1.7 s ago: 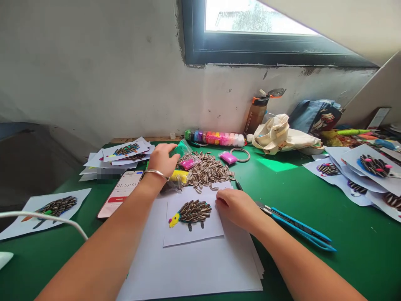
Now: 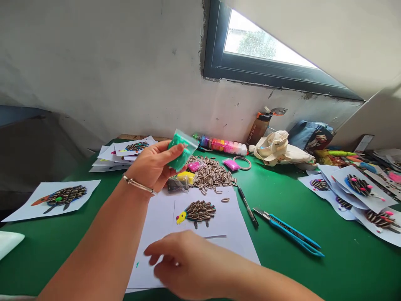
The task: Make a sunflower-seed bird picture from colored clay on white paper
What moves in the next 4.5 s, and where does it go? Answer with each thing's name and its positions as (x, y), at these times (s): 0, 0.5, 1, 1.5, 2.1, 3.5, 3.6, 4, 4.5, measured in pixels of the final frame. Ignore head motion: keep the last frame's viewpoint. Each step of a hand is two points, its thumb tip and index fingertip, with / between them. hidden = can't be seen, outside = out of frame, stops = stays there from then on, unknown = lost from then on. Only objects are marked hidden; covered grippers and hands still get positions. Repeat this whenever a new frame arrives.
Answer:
small clear bag of green clay: (182, 150) (197, 183) (196, 202) (194, 206) (192, 205) (193, 211) (193, 211) (193, 215) (194, 216)
left hand: (188, 145)/(184, 148) (207, 180)/(201, 183) (205, 198)/(204, 203) (205, 202)/(198, 210) (195, 193)/(196, 202) (204, 197)/(202, 204) (205, 198)/(202, 206) (207, 198)/(202, 211) (206, 196)/(201, 214)
right hand: (166, 267)/(144, 271) (216, 179)/(213, 186) (205, 195)/(209, 205) (202, 205)/(212, 208) (205, 198)/(211, 204) (201, 217)/(198, 192) (200, 217)/(196, 195) (206, 208)/(198, 206) (206, 211)/(202, 212)

